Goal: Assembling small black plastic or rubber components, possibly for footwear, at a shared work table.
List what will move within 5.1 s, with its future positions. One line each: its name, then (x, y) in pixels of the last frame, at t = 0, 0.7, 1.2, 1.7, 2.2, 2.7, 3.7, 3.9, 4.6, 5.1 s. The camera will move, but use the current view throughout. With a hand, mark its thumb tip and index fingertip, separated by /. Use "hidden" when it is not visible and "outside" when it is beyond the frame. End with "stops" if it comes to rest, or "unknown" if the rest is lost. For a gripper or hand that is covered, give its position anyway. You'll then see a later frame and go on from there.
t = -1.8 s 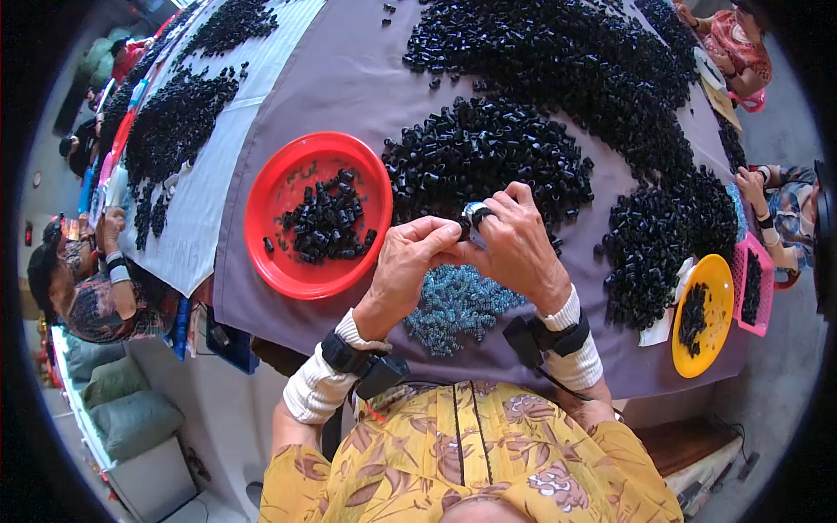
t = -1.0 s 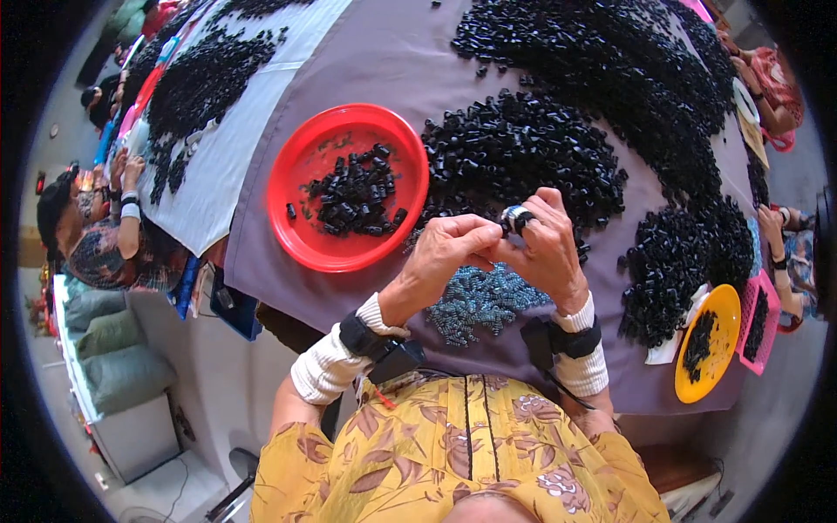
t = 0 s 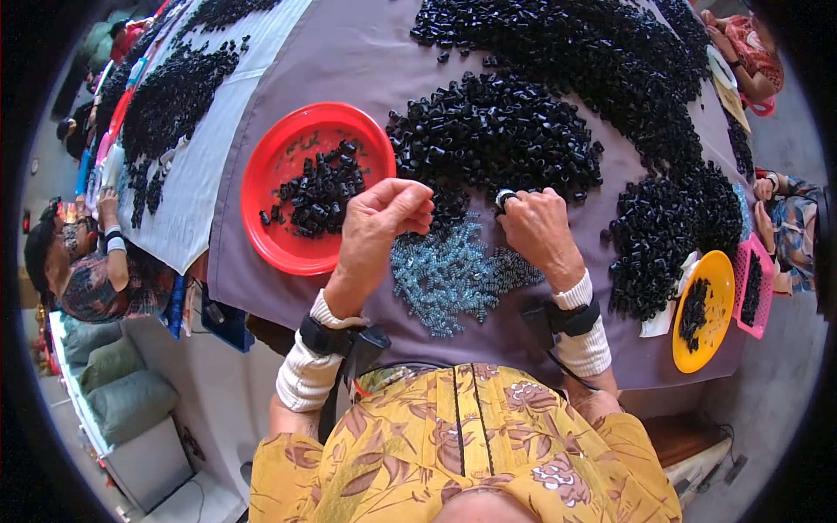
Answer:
small black plastic barrel: hidden (468, 196) (429, 190) (436, 201) (457, 210) (460, 216) (456, 201) (456, 186) (439, 182) (436, 193)
left hand: (412, 187)/(424, 190) (457, 196)/(461, 188) (416, 192)/(420, 181) (435, 203)/(439, 194) (468, 218)/(464, 206) (470, 223)/(467, 213) (457, 212)/(463, 191) (453, 198)/(458, 176) (440, 191)/(441, 173) (439, 198)/(439, 186)
right hand: (510, 208)/(515, 217) (485, 208)/(493, 200) (498, 203)/(504, 208) (485, 214)/(498, 219) (487, 216)/(502, 221) (483, 227)/(488, 225) (466, 208)/(476, 194) (464, 195)/(481, 183) (492, 178)/(507, 174) (490, 196)/(498, 197)

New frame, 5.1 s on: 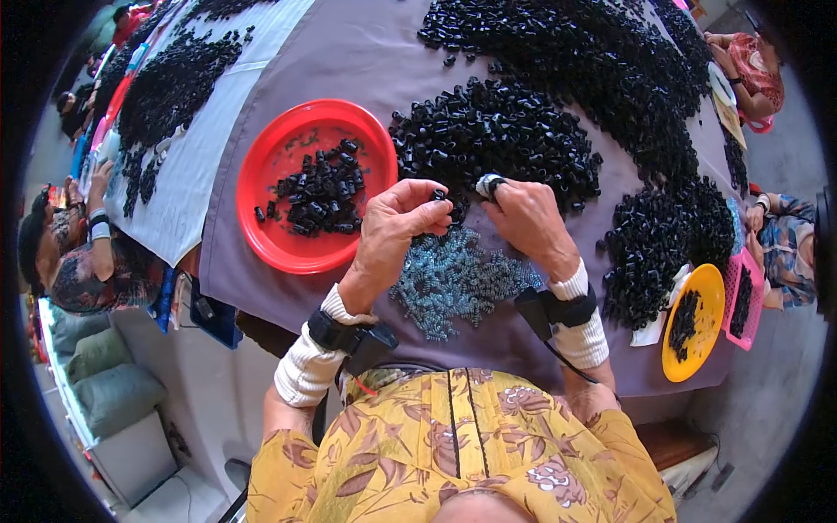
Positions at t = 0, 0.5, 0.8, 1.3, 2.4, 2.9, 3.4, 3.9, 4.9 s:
small black plastic barrel: (438, 196) (457, 200) (458, 201) (458, 199) (471, 207) (470, 204) (469, 210) stops
left hand: (441, 201)/(442, 190) (458, 206)/(463, 199) (460, 209)/(462, 196) (459, 208)/(461, 190) (469, 217)/(474, 196) (465, 214)/(470, 193) (464, 220)/(471, 198) stops
right hand: (490, 202)/(499, 203) (474, 218)/(482, 217) (481, 210)/(483, 204) (481, 214)/(484, 203) (489, 207)/(492, 194) (486, 209)/(494, 199) (487, 213)/(491, 198) (487, 218)/(492, 208) (488, 215)/(495, 211)

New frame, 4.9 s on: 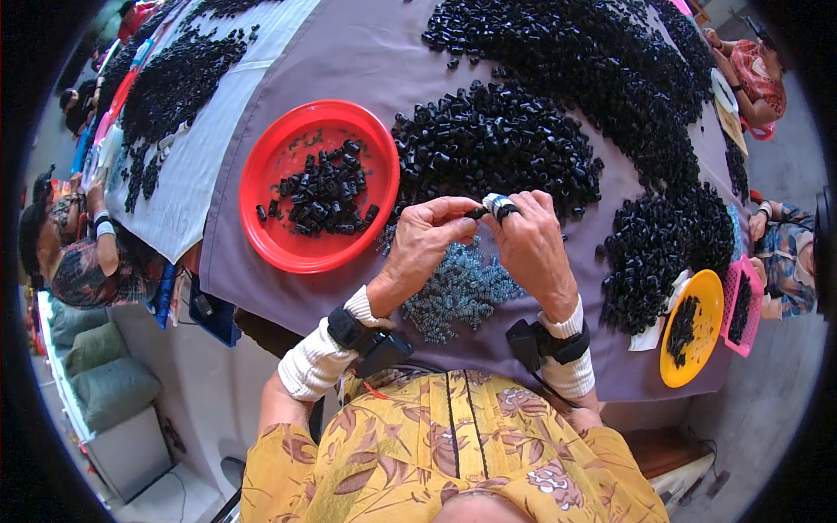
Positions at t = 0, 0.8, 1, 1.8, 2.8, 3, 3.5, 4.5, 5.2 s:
small black plastic barrel: hidden hidden hidden hidden hidden hidden hidden (441, 192) (465, 212)
left hand: (469, 223)/(475, 208) (471, 222)/(477, 206) (469, 224)/(476, 207) (466, 207)/(480, 203) (456, 203)/(473, 215) (468, 211)/(481, 221) (301, 173)/(334, 182) (428, 186)/(437, 176) (467, 217)/(470, 206)
right hand: (489, 218)/(496, 215) (488, 222)/(493, 222) (489, 226)/(492, 225) (478, 222)/(493, 208) (474, 226)/(495, 222) (467, 226)/(488, 217) (511, 210)/(519, 214) (481, 224)/(491, 223) (495, 224)/(505, 225)

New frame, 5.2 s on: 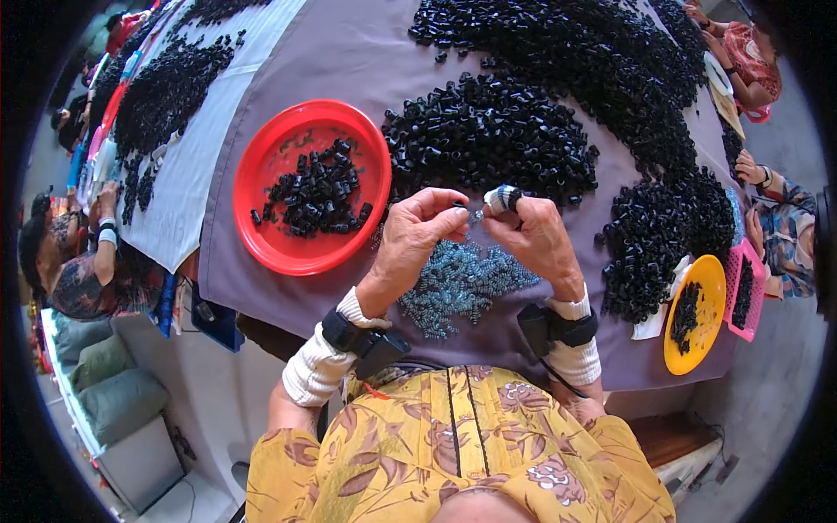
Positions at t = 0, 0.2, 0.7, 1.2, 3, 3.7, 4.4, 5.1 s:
small black plastic barrel: (459, 207) (469, 212) (442, 194) (449, 200) (423, 192) (443, 193) (460, 195) (464, 200)
left hand: (461, 211)/(464, 200) (474, 218)/(475, 209) (445, 199)/(447, 187) (450, 208)/(452, 192) (425, 198)/(426, 186) (442, 199)/(446, 190) (460, 202)/(463, 188) (465, 210)/(467, 187)
right hand: (489, 217)/(500, 218) (486, 224)/(493, 221) (497, 213)/(506, 214) (482, 226)/(488, 227) (482, 210)/(487, 214) (464, 202)/(463, 191) (483, 202)/(488, 192) (479, 208)/(486, 191)

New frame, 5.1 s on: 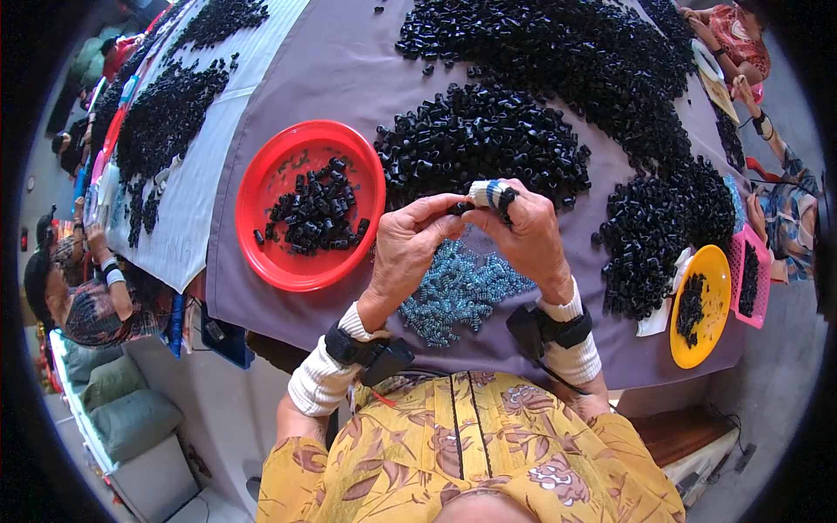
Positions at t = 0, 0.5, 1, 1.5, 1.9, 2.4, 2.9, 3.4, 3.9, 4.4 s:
small black plastic barrel: (456, 209) (456, 208) (455, 214) (444, 212) (455, 216) (453, 219) (462, 210) (468, 219) (467, 220) (467, 229)
left hand: (458, 219)/(459, 197) (457, 218)/(458, 196) (454, 222)/(460, 205) (440, 220)/(447, 204) (450, 226)/(457, 208) (449, 229)/(455, 213) (447, 210)/(461, 205) (454, 220)/(466, 220) (464, 233)/(468, 241) (461, 238)/(468, 244)
right hand: (471, 216)/(477, 199) (475, 216)/(480, 207) (474, 224)/(478, 220) (462, 227)/(469, 226) (473, 226)/(479, 227) (469, 227)/(477, 226) (456, 224)/(477, 215) (454, 235)/(483, 223) (455, 243)/(482, 223) (457, 246)/(479, 233)

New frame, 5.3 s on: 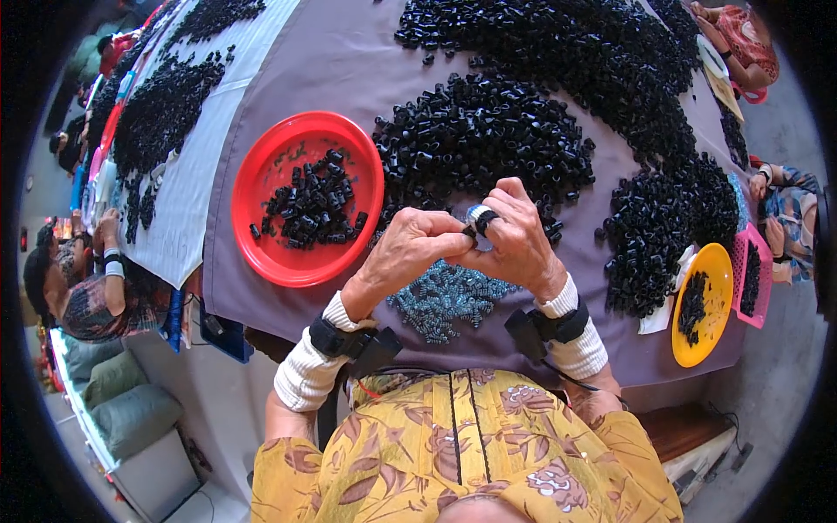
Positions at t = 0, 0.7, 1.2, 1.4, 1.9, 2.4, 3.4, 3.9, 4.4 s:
small black plastic barrel: (469, 233) (462, 216) (459, 222) (461, 227) (464, 215) (464, 210) (468, 211) (432, 186) hidden
left hand: (463, 243)/(462, 246) (452, 227)/(459, 217) (455, 231)/(463, 222) (458, 234)/(466, 231) (455, 221)/(463, 215) (455, 218)/(464, 214) (438, 198)/(457, 207) (423, 191)/(435, 190) (293, 186)/(312, 197)
right hand: (456, 248)/(481, 235) (470, 224)/(474, 208) (469, 223)/(471, 213) (470, 229)/(472, 216) (455, 232)/(477, 212) (448, 227)/(477, 217) (458, 220)/(478, 211) (473, 210)/(494, 180) (490, 205)/(501, 208)

